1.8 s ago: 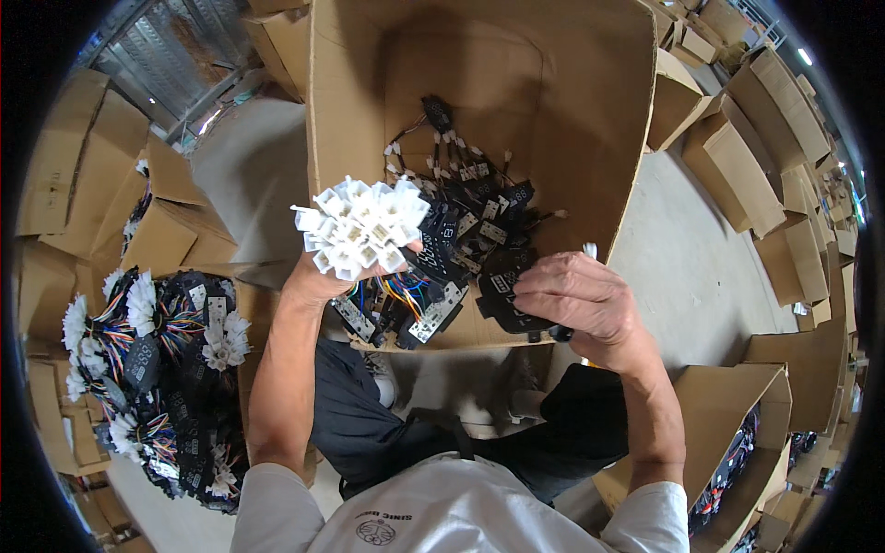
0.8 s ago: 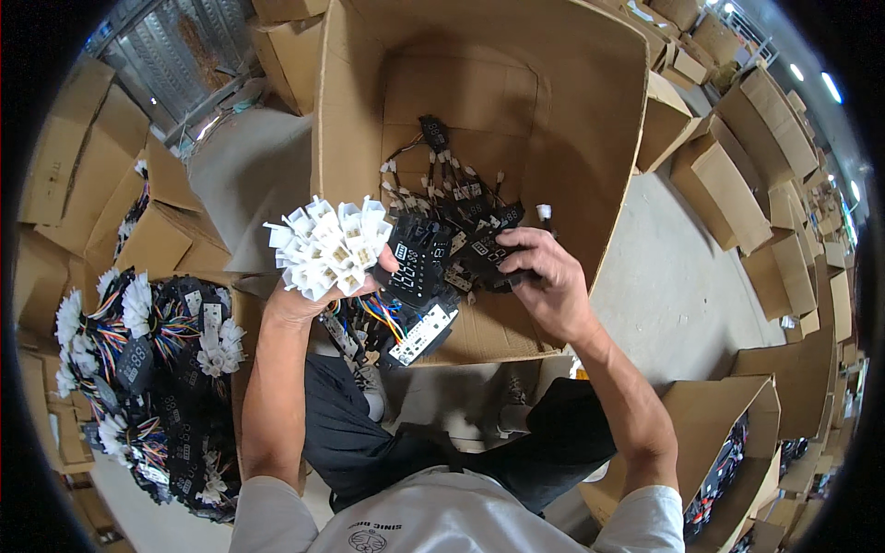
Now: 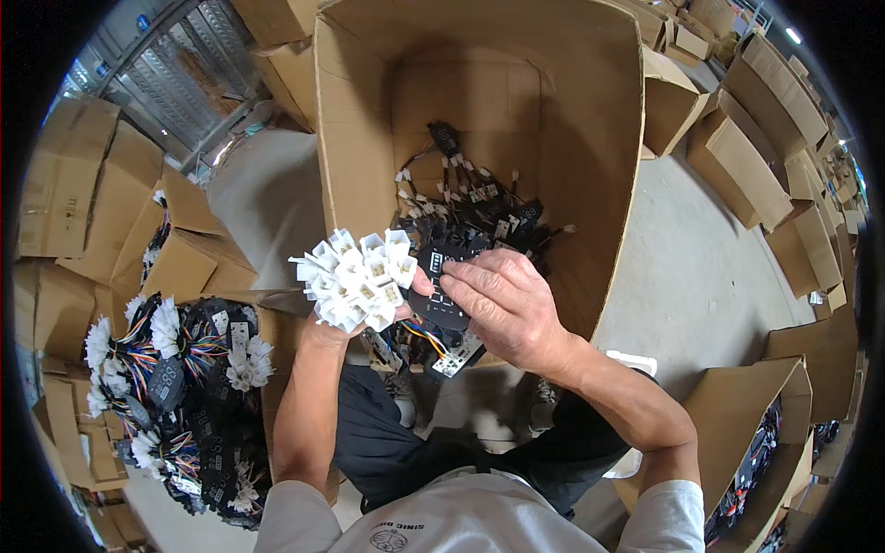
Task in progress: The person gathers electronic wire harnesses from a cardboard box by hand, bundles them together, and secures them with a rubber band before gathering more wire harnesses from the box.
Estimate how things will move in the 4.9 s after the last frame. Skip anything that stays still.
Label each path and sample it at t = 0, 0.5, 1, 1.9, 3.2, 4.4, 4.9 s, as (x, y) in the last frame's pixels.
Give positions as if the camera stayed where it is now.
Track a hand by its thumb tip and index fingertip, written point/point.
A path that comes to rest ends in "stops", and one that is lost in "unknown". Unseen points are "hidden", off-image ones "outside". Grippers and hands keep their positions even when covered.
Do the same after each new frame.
bundle of wire harnesses with white connectors: (391, 294) (406, 274) (400, 266) (401, 267) (402, 271) (403, 269) (419, 269)
left hand: (413, 316)/(418, 275) (425, 259)/(403, 212) (421, 246)/(395, 207) (420, 249)/(395, 208) (423, 256)/(399, 211) (420, 255)/(394, 221) (431, 258)/(397, 220)
right hand: (467, 316)/(453, 278) (485, 315)/(467, 289) (455, 286)/(452, 268) (473, 273)/(457, 285) (474, 278)/(459, 294) (474, 261)/(462, 257) (501, 239)/(479, 260)

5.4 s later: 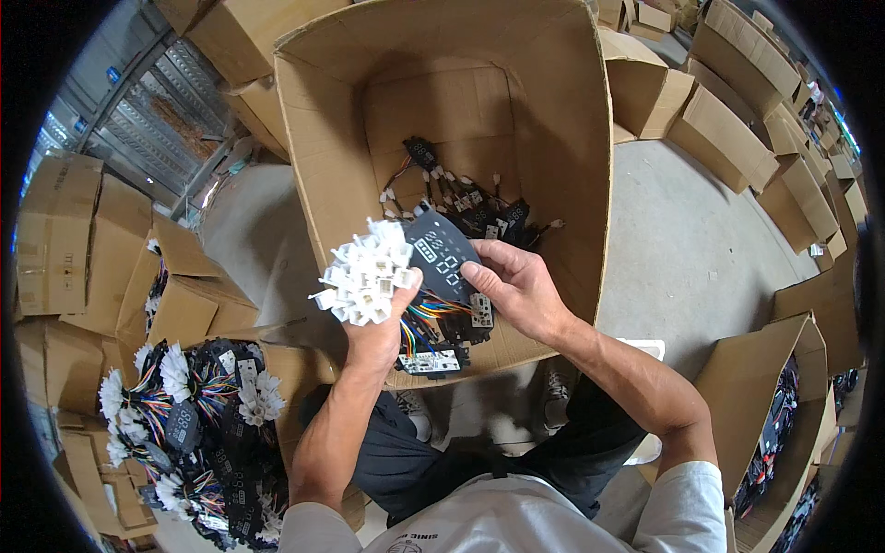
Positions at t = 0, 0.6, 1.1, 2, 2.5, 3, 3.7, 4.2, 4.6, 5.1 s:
bundle of wire harnesses with white connectors: (404, 290) (404, 289) (384, 279) (439, 295) (436, 281) (404, 270) (417, 284) (444, 290) (445, 290) (476, 306)
yellow rubber band: hidden hidden hidden hidden hidden hidden (616, 424) (666, 387) (656, 399) (545, 288)
left hand: (416, 279)/(382, 245) (418, 273)/(394, 242) (389, 249)/(368, 231) (467, 297)/(458, 265) (429, 246)/(420, 223) (383, 232)/(386, 233) (399, 246)/(400, 244) (437, 256)/(427, 241) (453, 262)/(444, 247) (505, 292)/(503, 266)
right hand: (473, 258)/(460, 264) (467, 281)/(461, 271) (463, 299)/(452, 276) (430, 325)/(433, 254) (569, 305)/(559, 242) (618, 416)/(616, 413) (617, 416)/(614, 421) (666, 375)/(666, 384) (657, 390)/(657, 397) (574, 292)/(573, 290)

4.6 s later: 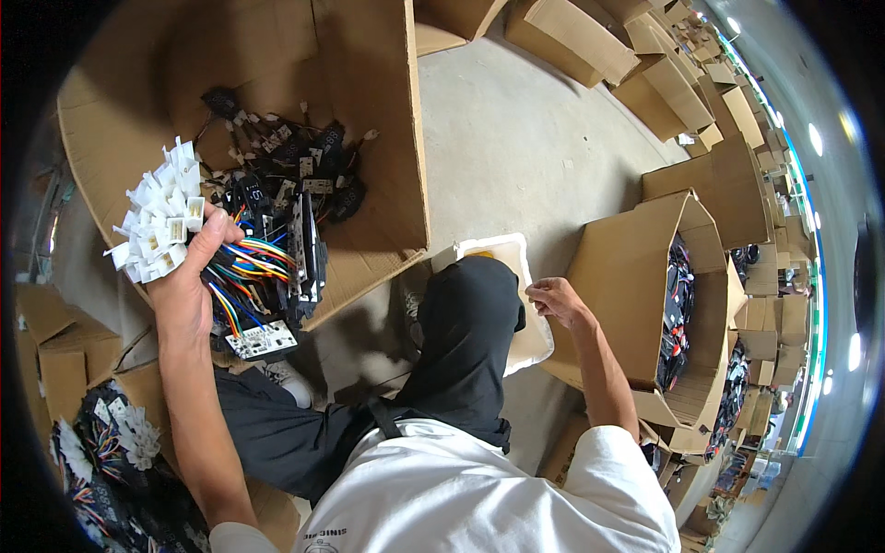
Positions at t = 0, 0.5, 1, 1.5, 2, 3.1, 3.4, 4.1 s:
bundle of wire harnesses with white connectors: (221, 252) (259, 258) (236, 249) (229, 237) (203, 233) (227, 271) (233, 250) (219, 252)
yellow rubber band: (530, 296) (337, 210) (275, 177) (232, 200) (192, 190) (270, 220) (292, 184) (269, 186)
left hand: (219, 215)/(210, 202) (284, 230)/(278, 200) (260, 217)/(245, 193) (229, 207)/(214, 186) (186, 197)/(176, 188) (253, 267)/(245, 213) (279, 244)/(270, 203) (230, 212)/(226, 189)
right hand: (528, 287)/(530, 294) (373, 204)/(374, 202) (296, 147)/(298, 161) (337, 168)/(324, 142) (327, 223)/(310, 194) (289, 178)/(276, 192) (359, 82)/(274, 116) (301, 188)/(314, 178)

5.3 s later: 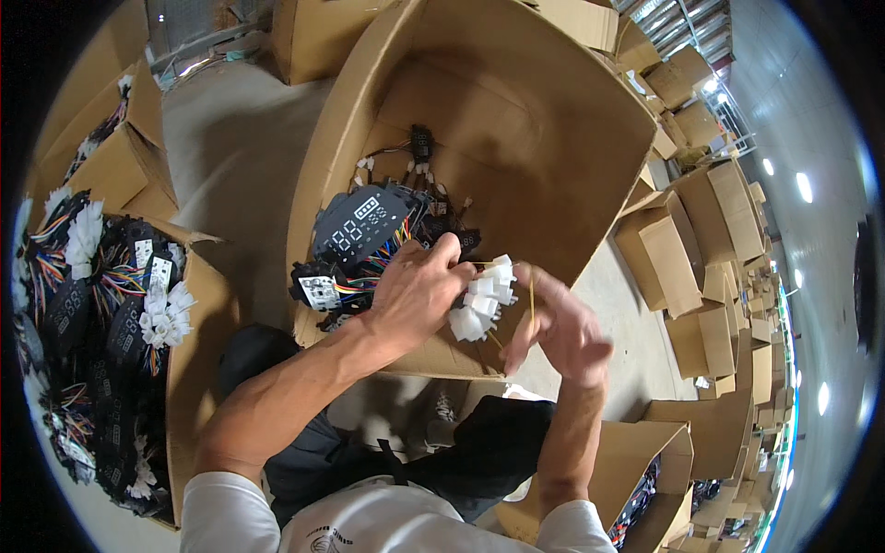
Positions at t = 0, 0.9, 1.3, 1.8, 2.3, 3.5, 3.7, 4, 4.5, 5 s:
bundle of wire harnesses with white connectors: (401, 270) (432, 291) (434, 300) (440, 279) (423, 264) (416, 280) (412, 272) (441, 279) (454, 282) (454, 297)
yellow rubber band: (528, 297) (470, 270) (476, 284) (459, 286) (495, 253) (466, 274) (432, 251) (448, 267) (457, 278) hidden
left hand: (459, 298)/(463, 285) (460, 279)/(458, 264) (469, 290)/(461, 256) (465, 264)/(465, 251) (437, 230)/(444, 217) (443, 256)/(436, 240) (440, 245)/(424, 213) (466, 269)/(464, 250) (450, 285)/(445, 252) (438, 295)/(444, 249)
right hand: (610, 341)/(514, 269) (498, 304)/(503, 298) (494, 304)/(495, 295) (409, 339)/(428, 334) (605, 261)/(580, 273) (469, 330)/(478, 294) (428, 362)/(434, 315) (425, 313)/(440, 284) (442, 305)/(461, 312) (489, 307)/(523, 274)

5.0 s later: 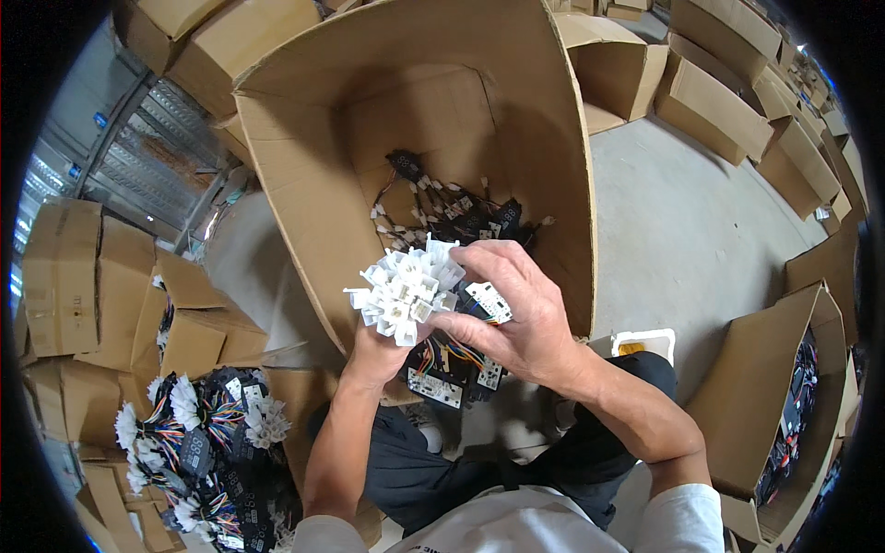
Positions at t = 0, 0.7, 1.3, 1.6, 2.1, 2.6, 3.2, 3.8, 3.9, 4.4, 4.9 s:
bundle of wire harnesses with white connectors: (426, 315) (412, 315) (410, 330) (402, 331) (417, 336) (415, 337) (418, 341) (423, 347) stops
left hand: (429, 315)/(415, 270) (428, 307)/(413, 269) (429, 327)/(413, 281) (421, 324)/(407, 287) (450, 338)/(433, 298) (442, 337)/(429, 296) (459, 352)/(450, 310) (459, 350)/(444, 287) (459, 354)/(442, 287) (470, 358)/(452, 294) (475, 364)/(462, 300)
right hand: (444, 314)/(459, 263) (445, 347)/(458, 319) (454, 321)/(449, 301) (459, 332)/(451, 314) (435, 335)/(453, 304) (448, 329)/(455, 307) (471, 322)/(459, 292) (465, 339)/(444, 302) (458, 345)/(446, 308) (460, 363)/(453, 318) (461, 345)/(460, 315)

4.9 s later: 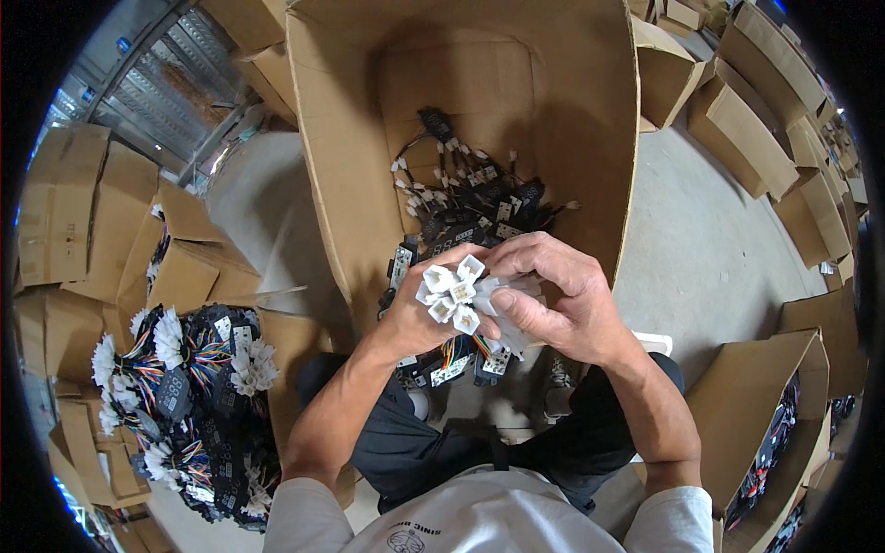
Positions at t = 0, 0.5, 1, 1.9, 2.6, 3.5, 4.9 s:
bundle of wire harnesses with white connectors: (456, 307) (459, 315) (472, 332) (147, 497) (159, 526) (117, 442) hidden
left hand: (501, 331)/(496, 262) (506, 340)/(513, 292) (513, 354)/(526, 310) (102, 477)/(99, 462) (129, 508)/(126, 505) (138, 453)/(125, 447) (245, 188)/(223, 115)
right hand: (498, 308)/(500, 276) (491, 305)/(488, 288) (516, 307)/(476, 304) (505, 263)/(498, 262) (484, 302)/(482, 298) (486, 318)/(483, 308) (579, 260)/(575, 248)

